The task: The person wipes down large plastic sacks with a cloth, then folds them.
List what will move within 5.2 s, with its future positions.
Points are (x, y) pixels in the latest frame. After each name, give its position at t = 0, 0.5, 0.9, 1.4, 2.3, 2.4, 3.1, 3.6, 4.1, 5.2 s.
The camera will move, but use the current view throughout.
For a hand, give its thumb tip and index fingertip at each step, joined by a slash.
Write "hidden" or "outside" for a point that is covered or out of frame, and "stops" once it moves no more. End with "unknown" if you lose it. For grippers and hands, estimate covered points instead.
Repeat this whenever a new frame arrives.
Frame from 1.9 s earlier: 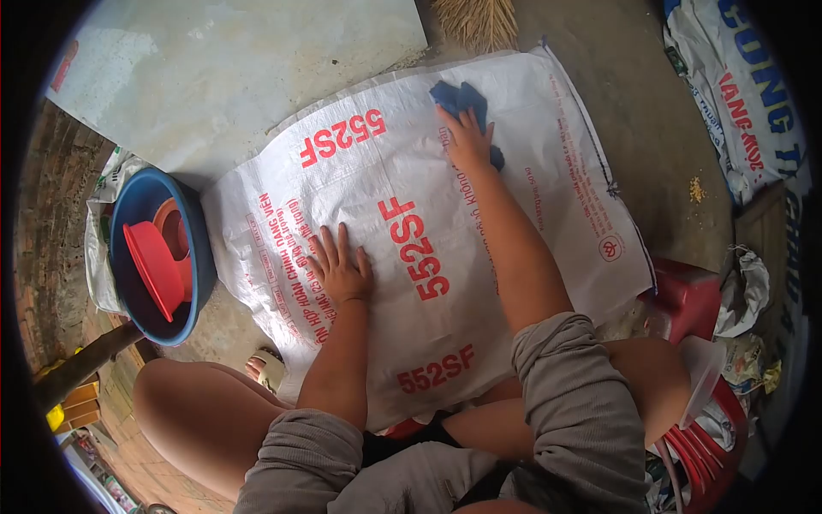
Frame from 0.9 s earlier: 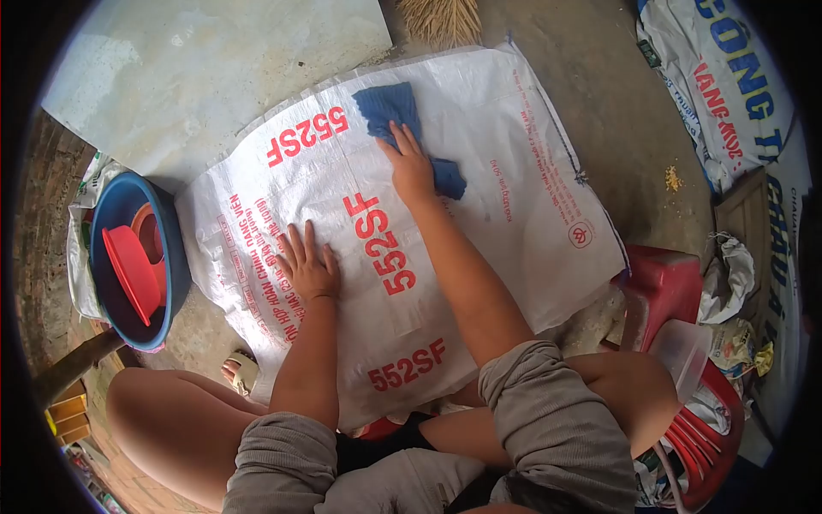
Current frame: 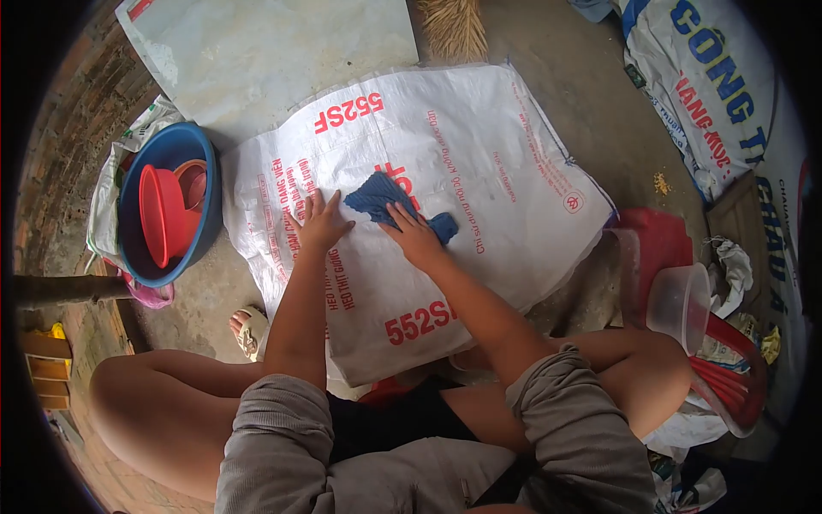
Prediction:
blue cloth: (396, 206) (546, 210) (434, 176) (457, 183) (387, 171) (360, 199) (314, 212) (316, 213) (349, 212) (354, 205)
left hand: (354, 224)/(335, 194) (364, 249)/(334, 210) unknown
right hand: (402, 234)/(383, 221) (528, 213)/(537, 195) (412, 202)/(410, 170) (460, 212)/(446, 193) (398, 166)/(396, 145) (380, 176)/(376, 157) (321, 169)/(320, 167) (379, 218)/(383, 192) (378, 221)/(381, 194) (379, 223)/(384, 200)

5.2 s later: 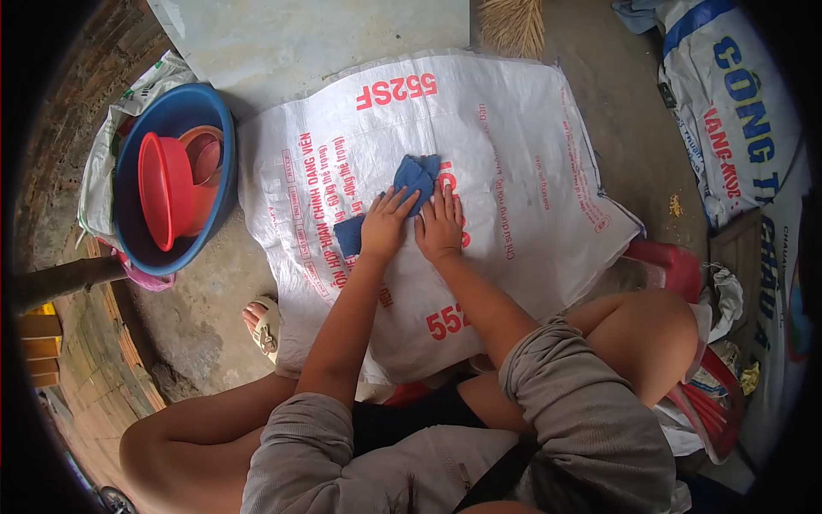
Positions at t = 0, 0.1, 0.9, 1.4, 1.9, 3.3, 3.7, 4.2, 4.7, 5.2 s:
blue cloth: (396, 198) (367, 192) (420, 191) (282, 175) (405, 180) (389, 179) (412, 184) (458, 160) (521, 147) (447, 111)
left hand: (399, 215)/(415, 190) (365, 207)/(380, 180) (423, 209)/(440, 190) (284, 197)/(280, 167) (419, 204)/(434, 179) (394, 160)/(405, 132) (395, 138)/(388, 114) (402, 187)/(392, 161) unknown

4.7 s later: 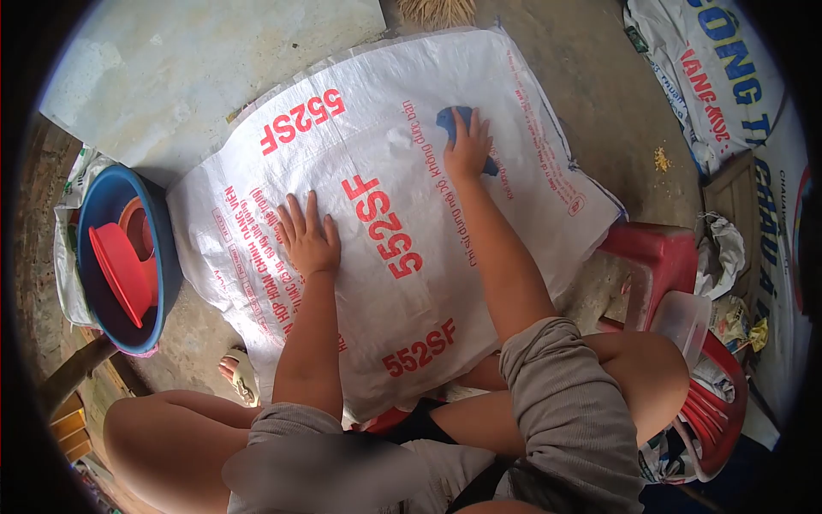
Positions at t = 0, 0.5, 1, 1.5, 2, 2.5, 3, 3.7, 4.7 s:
blue cloth: (465, 136) (361, 119) (505, 134) (399, 166) (542, 163) (513, 203) (288, 235) (363, 267) (235, 259)
right hand: (451, 141)/(456, 111) (346, 135)/(330, 104) (492, 138)/(498, 112) (399, 183)/(373, 170) (526, 176)/(537, 152) (506, 221)/(501, 194) (309, 217)/(302, 188) (384, 263)/(379, 233) (380, 260)/(388, 227)

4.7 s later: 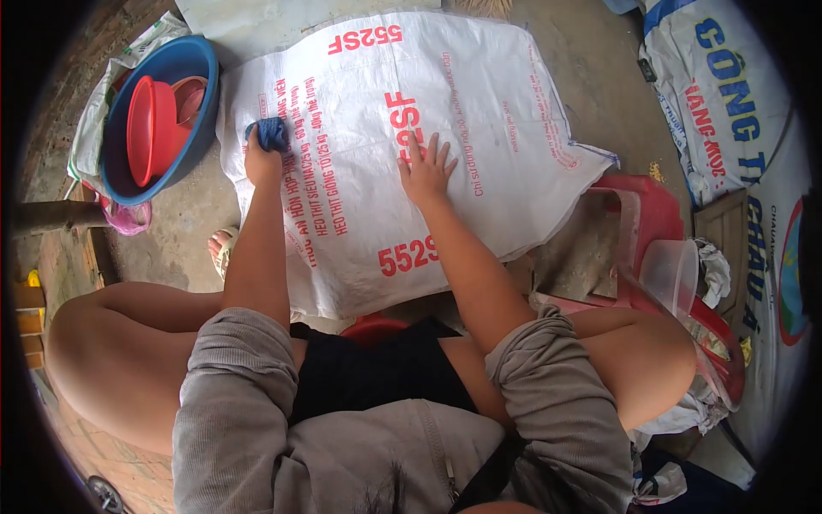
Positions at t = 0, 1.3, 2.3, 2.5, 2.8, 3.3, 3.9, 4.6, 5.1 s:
blue cloth: (270, 134) (320, 109) (426, 223) (440, 216) (446, 227) (386, 159) (364, 120) (301, 51) outside
white plastic sack with red 552SF print: (405, 154) (405, 154) (407, 146) (401, 139) (394, 134) (394, 112) (392, 94) (370, 81) (314, 69)
left hand: (274, 148)/(259, 124) (321, 131)/(323, 98) (467, 203)/(433, 207) (487, 202)/(447, 198) (488, 215)/(450, 206) (439, 120)/(416, 123) (419, 47)/(410, 70) outside unknown
right hand: (400, 161)/(413, 133) (433, 146)/(434, 129) (536, 155)/(523, 161) (534, 112)/(509, 109) (529, 91)/(503, 82) (578, 96)/(541, 80) (450, 76)/(448, 90) (310, 184)/(306, 203) outside

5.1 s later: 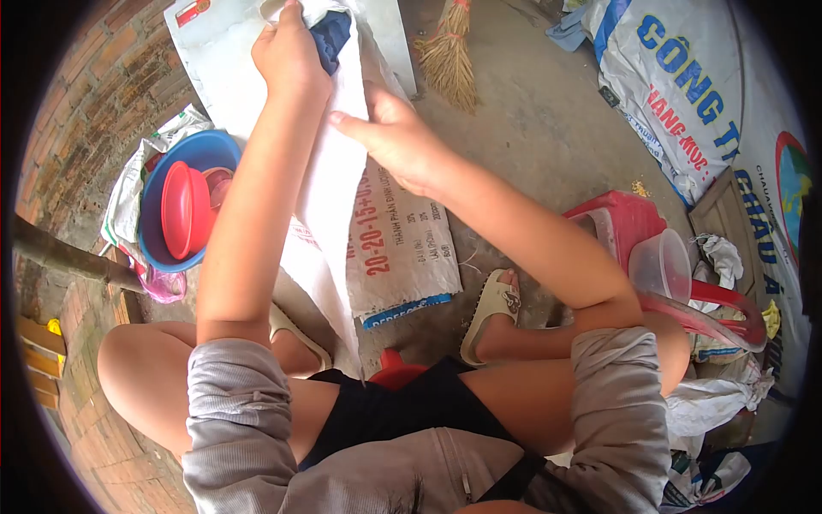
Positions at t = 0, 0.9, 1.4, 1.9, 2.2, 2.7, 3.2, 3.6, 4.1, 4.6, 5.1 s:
blue cloth: (330, 39) (263, 93) (271, 93) (218, 113) (225, 114) (245, 135) (250, 98) (239, 80) outside (240, 107) (294, 270)
white plastic sack with red 552SF print: (327, 161) (436, 146) (432, 149) (425, 145) (424, 149) (428, 144) (420, 140) (385, 158) (385, 58) (380, 60) (403, 183)
left hand: (289, 6)/(298, 12) (352, 53)/(339, 7) (327, 77)/(320, 62) (244, 98)/(236, 98) (271, 107)/(294, 64) (285, 133)/(284, 78) (274, 66)/(269, 60) (264, 33)/(261, 38) outside (285, 55)/(289, 48) (350, 284)/(344, 273)
right hand: (332, 116)/(328, 97) (404, 19)/(396, 0) (412, 17)/outside (459, 21)/(466, 9) (459, 24)/(469, 17) (446, 9)/(457, 7) (463, 14)/(473, 14) (477, 77)/(490, 78) outside (516, 80)/(513, 68) (552, 203)/(525, 186)

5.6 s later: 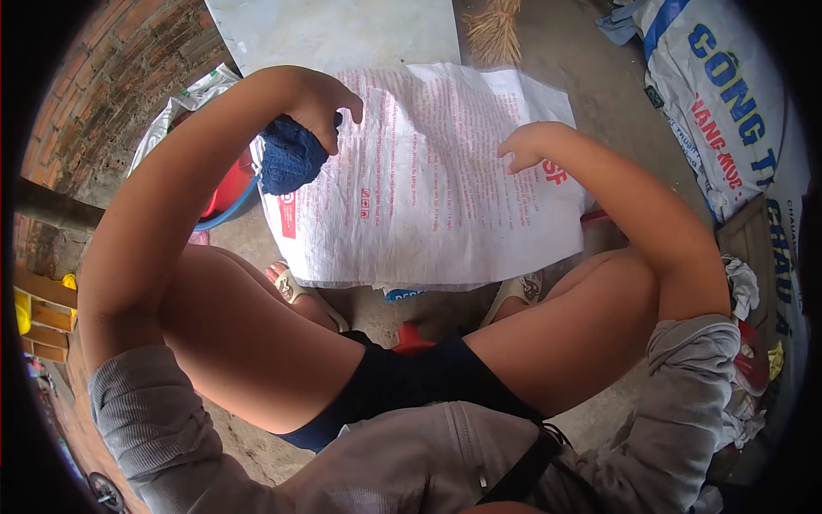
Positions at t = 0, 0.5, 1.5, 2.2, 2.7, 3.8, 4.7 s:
blue cloth: (293, 155) (383, 161) (324, 136) (324, 131) (437, 156) (359, 93) (286, 179)
left hand: (329, 159)/(357, 126) (401, 183)/(400, 150) (332, 144)/(325, 126) (332, 141)/(327, 121) (445, 164)/(460, 153) (366, 107)/(371, 91) (299, 189)/(290, 170)
right hand: (508, 175)/(498, 155) (409, 197)/(419, 170) (409, 196)/(416, 167) (410, 196)/(415, 166) (413, 203)/(417, 176) (409, 195)/(415, 166) (410, 202)/(415, 170)

